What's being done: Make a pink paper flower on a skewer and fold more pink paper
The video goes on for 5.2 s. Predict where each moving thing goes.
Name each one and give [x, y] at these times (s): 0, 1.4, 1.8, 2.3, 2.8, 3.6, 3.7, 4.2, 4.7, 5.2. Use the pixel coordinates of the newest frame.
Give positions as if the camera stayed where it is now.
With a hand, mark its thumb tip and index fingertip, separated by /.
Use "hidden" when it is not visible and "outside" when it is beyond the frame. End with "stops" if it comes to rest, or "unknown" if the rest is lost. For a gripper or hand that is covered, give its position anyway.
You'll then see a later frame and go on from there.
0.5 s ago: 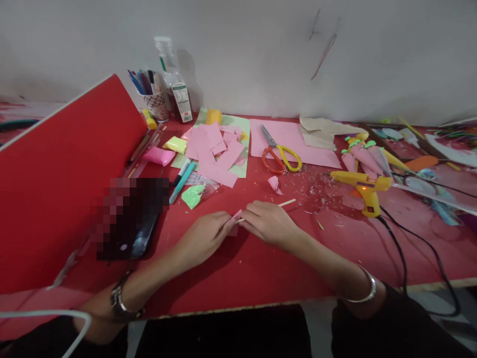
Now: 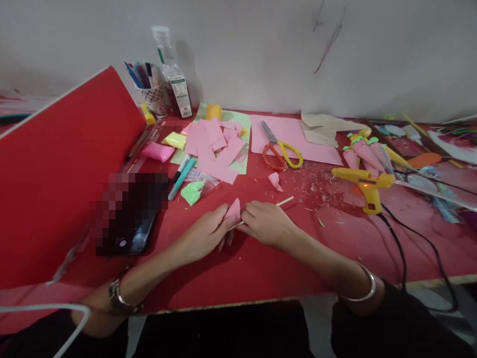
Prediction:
wooden skewer: [262, 213] [252, 226] hidden hidden hidden [279, 224] [274, 226] stops
folded pink paper petal: [234, 212] [240, 219] [245, 228] [242, 227] [245, 223] [237, 219] [236, 221] [244, 229] [246, 227] [239, 224]
left hand: [238, 217]/[232, 230] [235, 230]/[221, 236] [236, 233]/[221, 233] [239, 228]/[218, 241] [238, 235]/[220, 233] [233, 214]/[219, 238] [236, 218]/[223, 236] [240, 232]/[218, 236] [243, 231]/[222, 240] [236, 218]/[219, 239]
right hand: [233, 227]/[242, 220] [237, 229]/[235, 235] [237, 236]/[237, 242] [235, 231]/[233, 237] [238, 234]/[245, 250] [241, 222]/[235, 222] [238, 225]/[238, 231] [236, 236]/[242, 247] [237, 233]/[245, 246] [235, 227]/[242, 229]

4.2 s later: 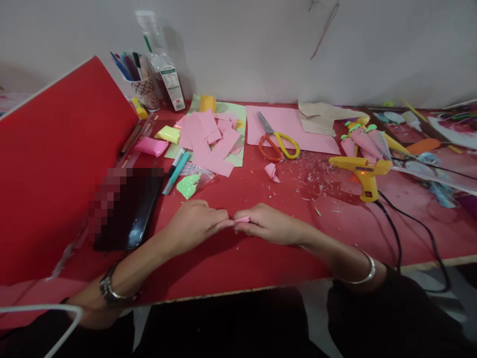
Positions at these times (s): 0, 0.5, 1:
left hand: [235, 223]/[215, 228] [239, 222]/[219, 231] [232, 210]/[216, 231]
right hand: [232, 227]/[239, 238] [234, 224]/[242, 237] [232, 218]/[240, 220]

